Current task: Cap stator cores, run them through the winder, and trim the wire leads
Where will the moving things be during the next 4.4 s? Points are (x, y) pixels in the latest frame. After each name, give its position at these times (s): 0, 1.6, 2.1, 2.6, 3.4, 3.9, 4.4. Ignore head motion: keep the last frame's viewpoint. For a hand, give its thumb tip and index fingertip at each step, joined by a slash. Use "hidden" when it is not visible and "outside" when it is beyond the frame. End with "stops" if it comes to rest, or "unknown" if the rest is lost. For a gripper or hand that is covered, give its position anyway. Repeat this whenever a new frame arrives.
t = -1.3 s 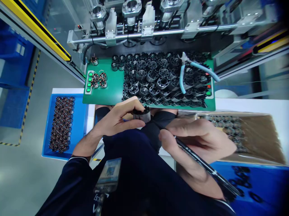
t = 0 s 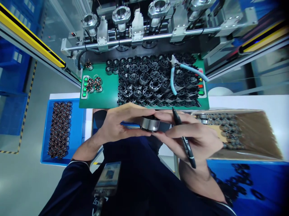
black marker pen: (184, 139) hidden hidden (193, 125) (207, 154) (220, 168) (219, 173)
stator core with black caps: (150, 124) outside outside (160, 2) stops
stator core with black caps: hidden hidden hidden hidden hidden (143, 90) (150, 109)
left hand: (151, 141)/(155, 114) (156, 3)/outside (153, 6)/outside (153, 16)/outside (133, 82)/(131, 78) (142, 96)/(135, 91) (154, 117)/(149, 109)

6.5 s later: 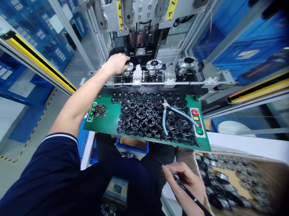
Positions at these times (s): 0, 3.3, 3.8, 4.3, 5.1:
black marker pen: (186, 189) hidden hidden (259, 211) (242, 175)
black pen cap: (197, 142) (197, 142) (197, 142) (197, 142) (214, 148)
stator core with black caps: hidden (97, 65) (102, 66) (104, 69) (104, 69)
left hand: (132, 71)/(129, 62) (101, 72)/(100, 63) (103, 74)/(103, 65) (103, 74)/(103, 58) (112, 136)/(113, 132)

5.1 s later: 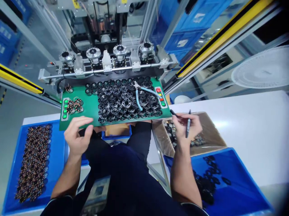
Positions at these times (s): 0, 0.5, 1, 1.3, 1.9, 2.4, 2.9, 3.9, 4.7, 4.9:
black marker pen: (188, 124) (153, 153) (147, 155) (131, 149) (59, 72) (64, 72) hidden hidden hidden hidden
black pen cap: (173, 113) (131, 140) (118, 137) (121, 142) (68, 79) hidden hidden hidden hidden hidden
left hand: (94, 124)/(94, 120) (129, 145)/(126, 140) (114, 145)/(110, 138) (116, 149)/(112, 142) (86, 136)/(89, 136) (93, 132)/(93, 135) (92, 135)/(92, 139) (67, 65)/(68, 57) (64, 63)/(62, 52) (54, 95)/(56, 88)
right hand: (171, 116)/(178, 118) (124, 153)/(132, 147) (131, 151)/(130, 143) (126, 138)/(124, 149) (57, 81)/(54, 83) (64, 79)/(63, 77) (55, 65)/(60, 66) (89, 65)/(88, 53) (150, 51)/(146, 36) (180, 80)/(175, 67)

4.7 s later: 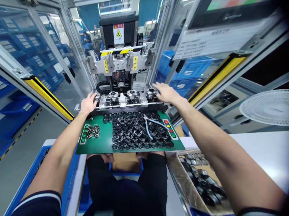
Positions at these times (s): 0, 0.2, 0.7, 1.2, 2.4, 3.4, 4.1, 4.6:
bunch of black plastic end caps: hidden hidden hidden hidden outside outside outside (265, 214)
steel stator core: hidden hidden hidden hidden hidden (248, 195) (240, 188) (241, 193)
left hand: (96, 100)/(96, 93) (87, 121)/(88, 116) (99, 147)/(100, 144) (100, 144)/(101, 143) (211, 160)/(213, 158) (260, 195)/(248, 193) (258, 198)/(244, 191) (250, 190)/(245, 196)
right hand: (156, 95)/(153, 86) (185, 116)/(179, 106) (176, 142)/(173, 135) outside (223, 215)/outside outside (259, 208)/(257, 203) (240, 200)/(247, 196)

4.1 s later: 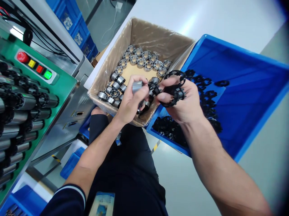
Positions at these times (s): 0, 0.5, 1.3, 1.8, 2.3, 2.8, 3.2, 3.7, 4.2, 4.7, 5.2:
bunch of black plastic end caps: (173, 89) (166, 93) (164, 91) (172, 87) (172, 90) (169, 91) (173, 91) (174, 91) (178, 88) (178, 86) (179, 89)
steel stator core: (138, 88) (144, 90) (143, 90) (133, 89) (143, 90) (144, 95) (146, 94) (147, 96) (142, 94) (115, 93) hidden
steel stator core: (141, 105) (142, 103) hidden hidden hidden hidden hidden hidden hidden hidden (144, 89)
left hand: (151, 85)/(145, 84) (144, 79)/(150, 88) (141, 78)/(155, 84) (131, 70)/(144, 75) (148, 82)/(154, 87) (169, 110)/(153, 91) (168, 100)/(156, 88) (168, 107)/(158, 86) (157, 97)/(151, 89) (122, 96)/(121, 78) (140, 72)/(155, 83)
right hand: (155, 98)/(159, 86) (144, 103)/(150, 87) (142, 100)/(150, 85) (147, 98)/(167, 87) (147, 97)/(164, 91) (150, 97)/(157, 95) (151, 93)/(157, 92) (154, 94)/(160, 96) (153, 90)/(159, 88) (170, 83)/(171, 79) (175, 83)/(170, 77)

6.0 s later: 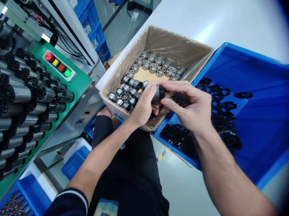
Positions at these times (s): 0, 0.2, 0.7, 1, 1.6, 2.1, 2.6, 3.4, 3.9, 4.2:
bunch of black plastic end caps: (180, 99) (179, 99) (181, 98) (179, 99) (180, 96) (178, 92) (183, 98) hidden hidden hidden
steel stator core: (157, 93) (157, 92) (158, 93) (157, 92) (157, 90) (158, 90) (162, 92) (138, 87) hidden hidden
left hand: (156, 81)/(166, 87) (156, 80)/(166, 84) (158, 79)/(170, 85) (153, 77)/(170, 83) (161, 78)/(164, 78) (160, 78)/(166, 84) (164, 80)/(169, 89) (147, 82)/(142, 80) (140, 69)/(139, 69) (147, 67)/(140, 69)
right hand: (157, 101)/(161, 88) (157, 101)/(163, 83) (157, 102)/(165, 87) (155, 100)/(161, 87) (181, 91)/(173, 88) (168, 96)/(169, 84) (158, 101)/(167, 85) (180, 100)/(187, 95) (169, 96)/(182, 89) (174, 94)/(186, 88)

